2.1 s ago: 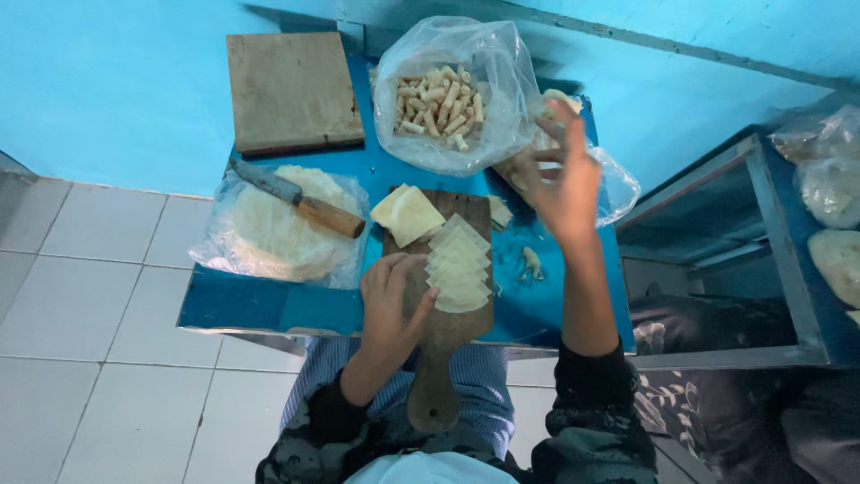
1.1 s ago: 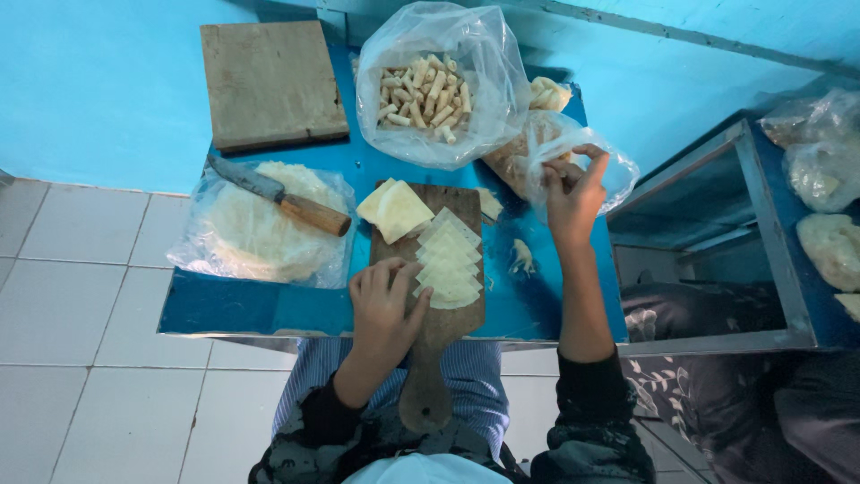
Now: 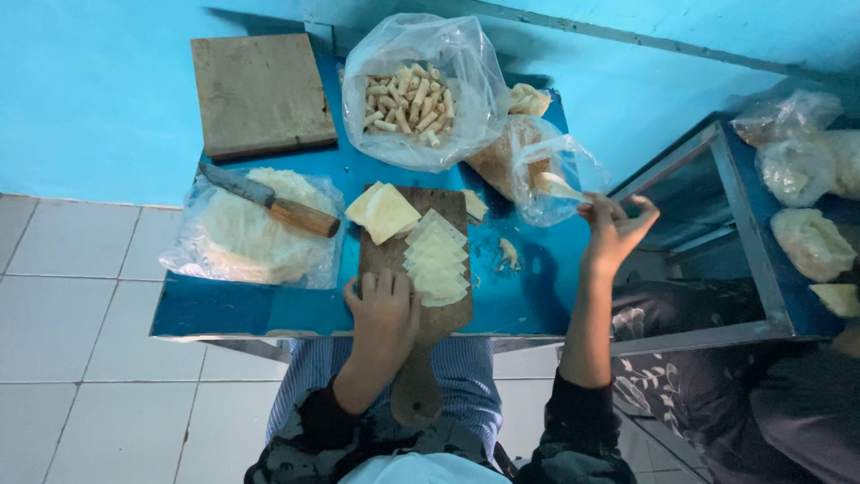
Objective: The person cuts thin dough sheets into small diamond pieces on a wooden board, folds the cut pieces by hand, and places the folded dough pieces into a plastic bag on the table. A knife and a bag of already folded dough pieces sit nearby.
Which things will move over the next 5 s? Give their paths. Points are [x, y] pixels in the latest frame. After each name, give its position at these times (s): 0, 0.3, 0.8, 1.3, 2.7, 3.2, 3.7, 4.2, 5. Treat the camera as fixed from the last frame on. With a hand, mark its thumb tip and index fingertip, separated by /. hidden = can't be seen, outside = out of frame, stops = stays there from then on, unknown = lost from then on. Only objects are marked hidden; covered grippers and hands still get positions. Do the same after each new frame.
small white plastic spoon: [562, 187] [544, 190] [564, 183] [470, 281] [539, 189] stops
left hand: [415, 296]/[406, 287] [417, 294]/[412, 284] [415, 293]/[413, 274] [414, 295]/[412, 274] [430, 300]/[430, 293] [431, 301]/[431, 292] [432, 301]/[433, 291] [430, 308]/[432, 295] [430, 287]/[433, 286]
right hand: [599, 196]/[631, 195] [560, 185]/[585, 177] [600, 191]/[631, 190] [509, 274]/[536, 265] [498, 261]/[519, 243] [460, 293]/[479, 267] [444, 306]/[460, 280] [448, 296]/[455, 272] [444, 290]/[449, 264]

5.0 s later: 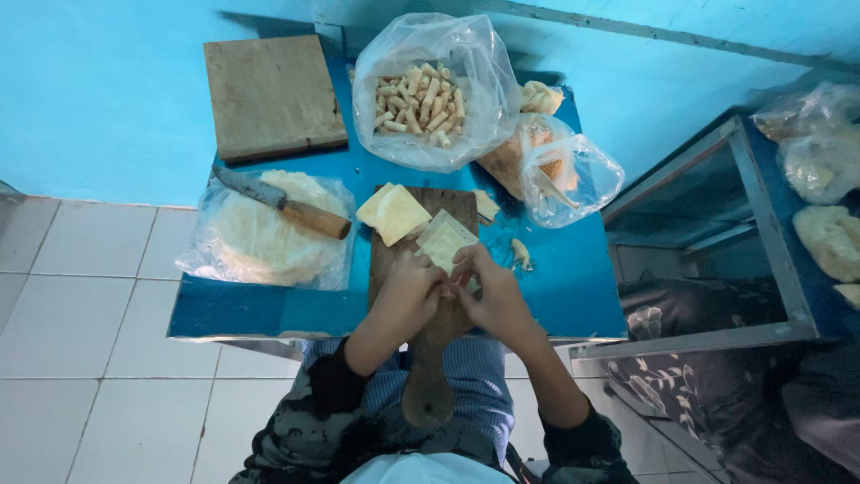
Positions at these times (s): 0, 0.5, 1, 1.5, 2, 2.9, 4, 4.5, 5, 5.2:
thin diamond dough wrapper: [449, 285] [448, 287] [450, 288] [446, 289] [444, 289] [439, 262] hidden hidden hidden hidden
left hand: [441, 287]/[443, 286] [440, 286]/[439, 279] [438, 285]/[437, 280] [438, 282]/[436, 275] [434, 284]/[434, 277] [430, 266]/[428, 243] [434, 272]/[415, 238] [446, 283]/[431, 248] [478, 412]/[463, 381] [478, 404]/[462, 380]
right hand: [455, 290]/[459, 264] [457, 292]/[458, 268] [458, 283]/[458, 258] [453, 286]/[449, 255] [448, 284]/[450, 264] [452, 269]/[451, 250] [562, 159]/[579, 141] [560, 181]/[583, 164] [570, 184]/[590, 169] [581, 181]/[605, 168]

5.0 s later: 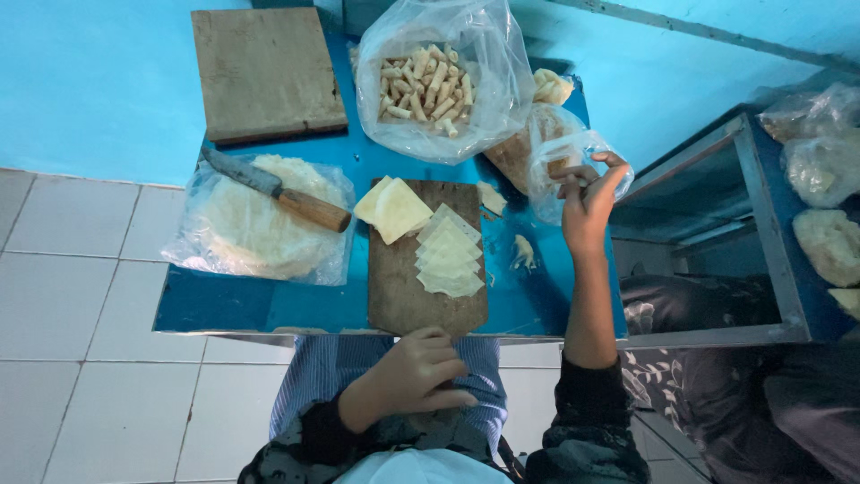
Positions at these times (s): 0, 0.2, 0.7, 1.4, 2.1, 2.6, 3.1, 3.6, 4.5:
small white plastic spoon: [562, 176] [558, 183] [572, 198] [458, 274] [563, 183] stops
left hand: [474, 408]/[459, 376] [474, 400]/[458, 375] [434, 301]/[414, 273] [430, 278]/[423, 260] [435, 277]/[439, 262] [441, 284]/[441, 277] [444, 284]/[444, 277] [443, 280]/[447, 266] [438, 287]/[441, 282]
right hand: [573, 177]/[595, 163] [584, 175]/[610, 162] [609, 213]/[641, 200] [502, 290]/[494, 282] [575, 195]/[602, 165] [476, 288]/[492, 262] [480, 282]/[496, 249] [458, 278]/[476, 244] [459, 285]/[467, 264]

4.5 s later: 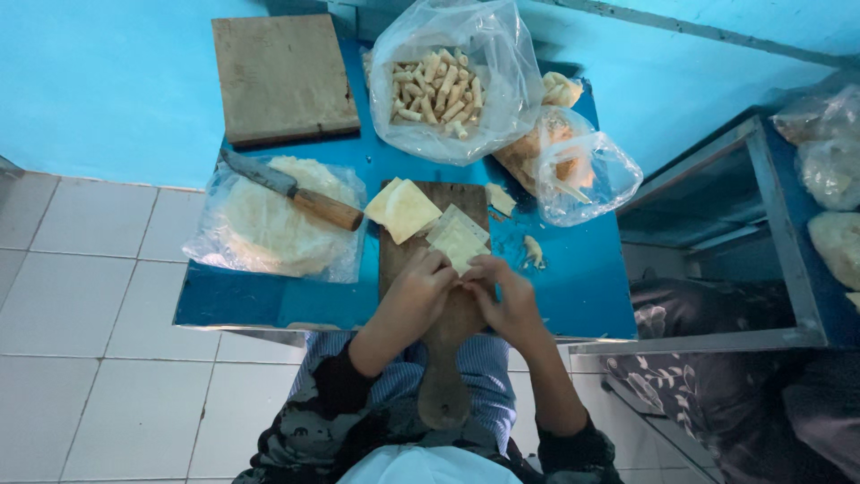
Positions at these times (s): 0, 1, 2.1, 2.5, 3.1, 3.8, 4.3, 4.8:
thin diamond dough wrapper: [460, 278] [457, 273] [454, 269] [453, 269] [444, 245] [463, 269] hidden hidden
left hand: [447, 288]/[450, 282] [450, 277]/[449, 269] [444, 268]/[444, 257] [444, 265]/[443, 257] [442, 251]/[441, 231] [448, 258]/[432, 215] [442, 251]/[430, 220] [442, 252]/[431, 224]
right hand: [468, 286]/[476, 265] [468, 274]/[465, 231] [464, 269]/[457, 241] [462, 267]/[459, 246] [457, 260]/[452, 234] [463, 270]/[465, 215] [556, 160]/[580, 132] [571, 178]/[595, 161]

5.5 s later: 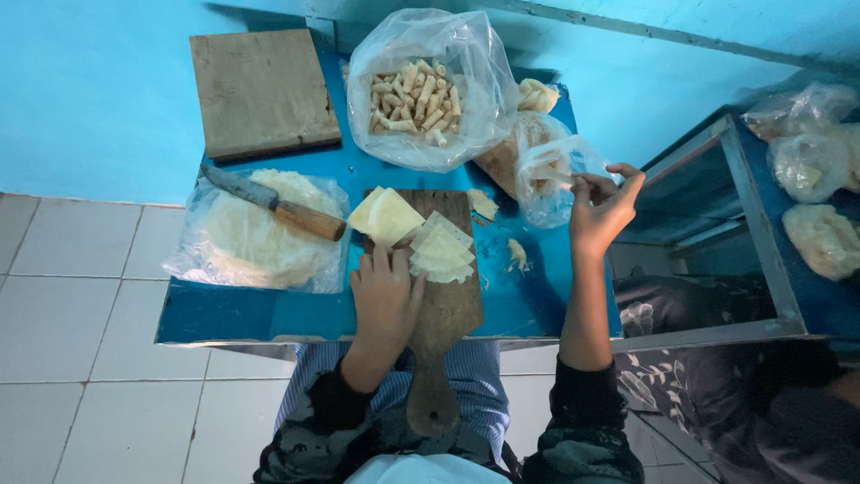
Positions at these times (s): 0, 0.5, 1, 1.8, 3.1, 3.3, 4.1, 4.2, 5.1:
small white plastic spoon: [555, 175] [564, 179] [577, 191] [457, 257] [556, 205] [575, 187] [546, 189] stops
left hand: [421, 276]/[403, 255] [423, 273]/[415, 265] [424, 272]/[416, 251] [427, 262]/[419, 246] [431, 267]/[435, 252] [438, 269]/[436, 257] [438, 276]/[442, 266] stops
right hand: [583, 178]/[611, 170] [593, 181]/[620, 173] [611, 200]/[652, 196] [502, 271]/[531, 259] [594, 221]/[631, 218] [606, 200]/[638, 190] [468, 270]/[490, 243] [467, 269]/[487, 241] [461, 281]/[462, 257]

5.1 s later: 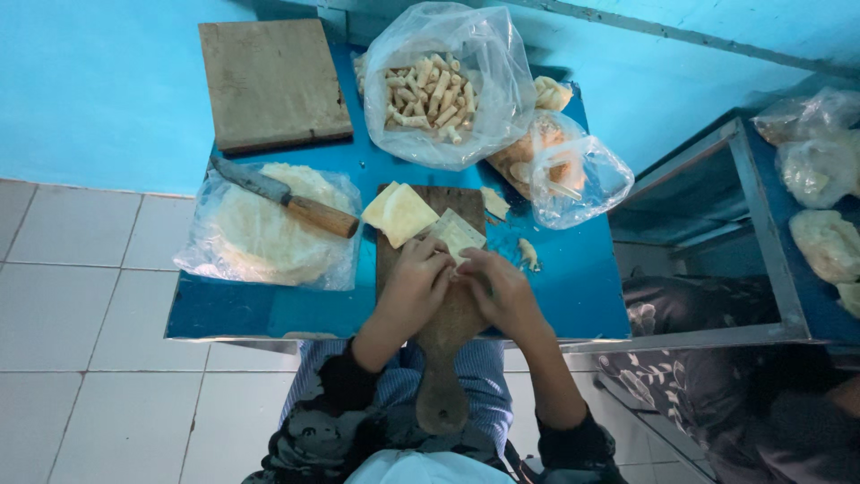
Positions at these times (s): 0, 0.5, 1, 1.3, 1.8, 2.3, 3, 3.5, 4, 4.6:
left hand: [450, 273]/[451, 265] [445, 270]/[446, 264] [438, 255]/[442, 252] [441, 254]/[441, 252] [440, 268]/[440, 260] [440, 261]/[442, 259] [441, 257]/[441, 250] [445, 259]/[444, 253] [443, 259]/[439, 255] [440, 254]/[440, 246]
right hand: [467, 279]/[470, 256] [460, 274]/[468, 250] [457, 256]/[458, 227] [460, 265]/[463, 235] [454, 270]/[459, 249] [454, 271]/[458, 241] [453, 270]/[461, 229] [458, 263]/[469, 233] [458, 258]/[471, 223] [456, 258]/[459, 240]

